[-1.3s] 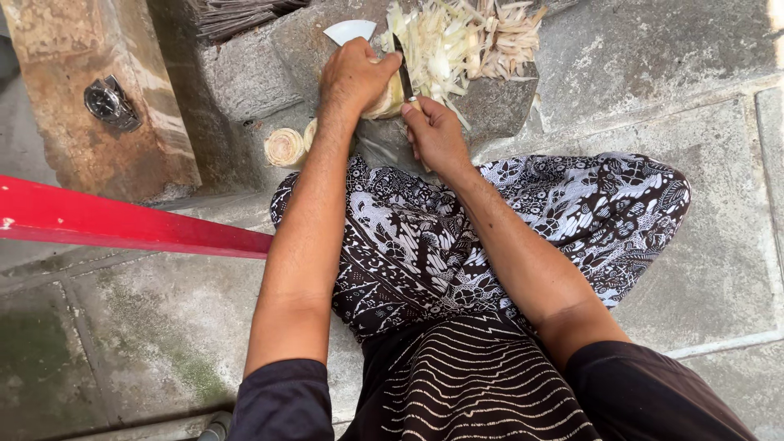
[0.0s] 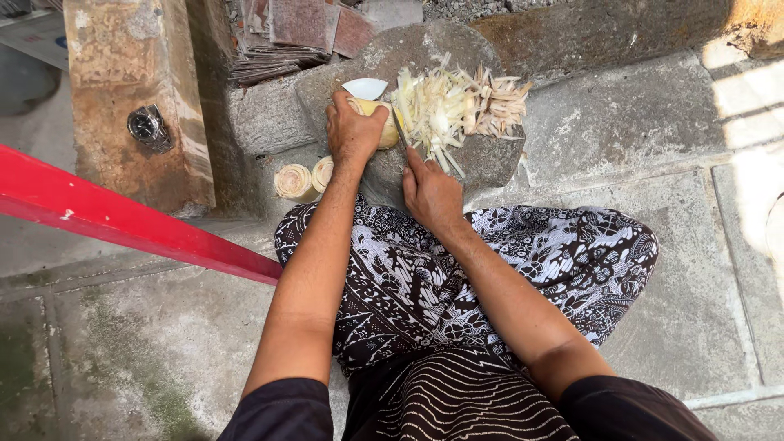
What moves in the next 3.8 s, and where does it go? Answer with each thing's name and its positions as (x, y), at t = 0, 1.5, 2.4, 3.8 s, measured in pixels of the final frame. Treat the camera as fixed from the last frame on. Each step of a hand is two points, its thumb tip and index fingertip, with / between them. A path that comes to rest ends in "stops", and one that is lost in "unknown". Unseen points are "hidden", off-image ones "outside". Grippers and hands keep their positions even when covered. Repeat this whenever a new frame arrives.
left hand: (383, 110)/(345, 93) (385, 119)/(351, 96) (384, 121)/(353, 98) (386, 127)/(361, 98)

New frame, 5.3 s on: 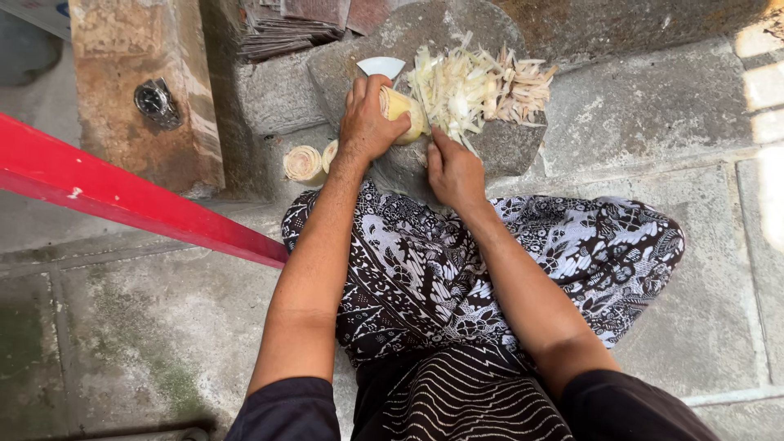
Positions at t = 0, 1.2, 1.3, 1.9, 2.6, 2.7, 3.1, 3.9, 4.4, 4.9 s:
small kitchen knife: (425, 114) (419, 117) (416, 109) (420, 106) (421, 114) (421, 114) (425, 112) (422, 104) stops
left hand: (407, 119)/(387, 83) (408, 126)/(392, 85) (407, 127)/(392, 87) (410, 127)/(395, 87) (415, 125)/(400, 85) (413, 121)/(400, 85) (410, 132)/(403, 92) (410, 121)/(397, 79) (410, 116)/(394, 75) (412, 113)/(394, 72)
right hand: (432, 145)/(433, 126) (429, 152)/(428, 132) (424, 140)/(422, 120) (428, 131)/(429, 118) (430, 153)/(432, 130) (431, 153)/(432, 131) (432, 146)/(433, 126) (428, 134)/(428, 114) stops

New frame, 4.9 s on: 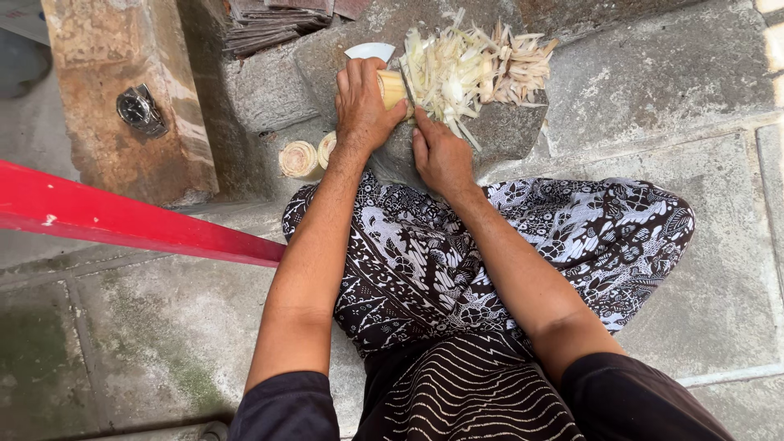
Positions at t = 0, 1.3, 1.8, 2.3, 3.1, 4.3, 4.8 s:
left hand: (403, 104)/(381, 63) (400, 112)/(382, 61) (398, 108)/(378, 60) (399, 108)/(377, 60) (401, 104)/(374, 57) (399, 99)/(366, 56) (397, 96)/(363, 57)

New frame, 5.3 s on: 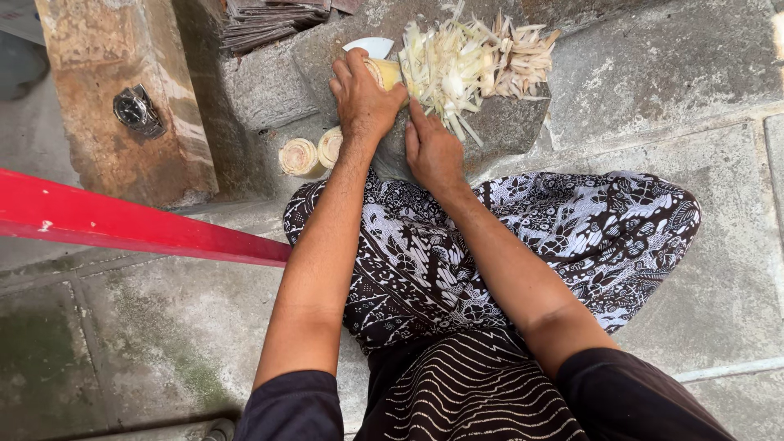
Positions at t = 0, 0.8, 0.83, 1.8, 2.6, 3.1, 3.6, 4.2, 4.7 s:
small kitchen knife: (404, 83) (402, 76) (402, 73) (410, 101) (410, 92) stops

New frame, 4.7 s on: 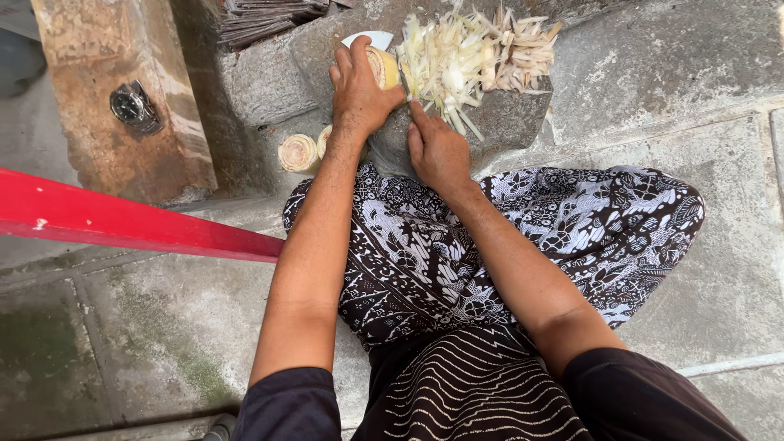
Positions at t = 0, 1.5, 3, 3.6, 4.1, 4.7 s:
small kitchen knife: (404, 86) (398, 69) (410, 88) (410, 89) (408, 76) (417, 74)
left hand: (396, 97)/(364, 38) (391, 79)/(339, 46) (399, 73)/(347, 53) (398, 75)/(348, 56) stops
right hand: (412, 126)/(414, 102) (403, 118)/(407, 86) (417, 129)/(419, 102) (416, 131)/(418, 104) (417, 119)/(419, 94) (423, 103)/(425, 81)

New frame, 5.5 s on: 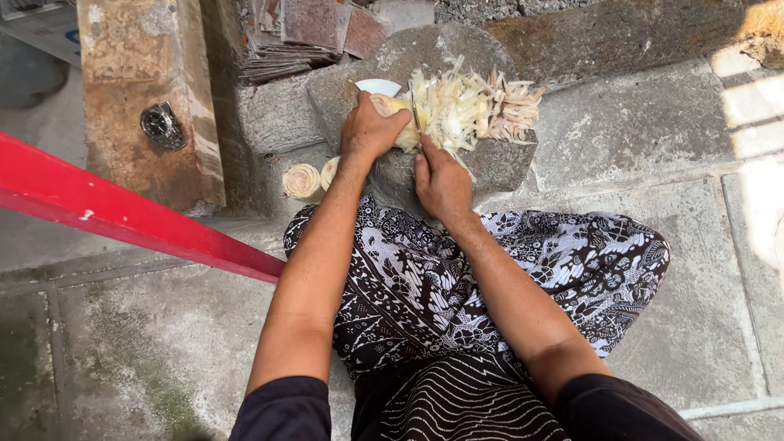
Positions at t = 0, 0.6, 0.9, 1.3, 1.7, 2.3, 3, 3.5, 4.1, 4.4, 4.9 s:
small kitchen knife: (416, 119) (417, 118) (415, 117) (415, 113) (419, 127) (419, 120) (422, 122) (420, 113) (431, 111) (417, 124) (418, 118)
right hand: (419, 157)/(425, 135) (420, 158)/(424, 134) (419, 155)/(423, 135) (417, 149)/(422, 127) (423, 163)/(426, 141) (423, 154)/(426, 132) (427, 157)/(430, 137) (424, 144)/(427, 125) (435, 139)/(438, 122) (422, 162)/(426, 142) (421, 153)/(425, 133)

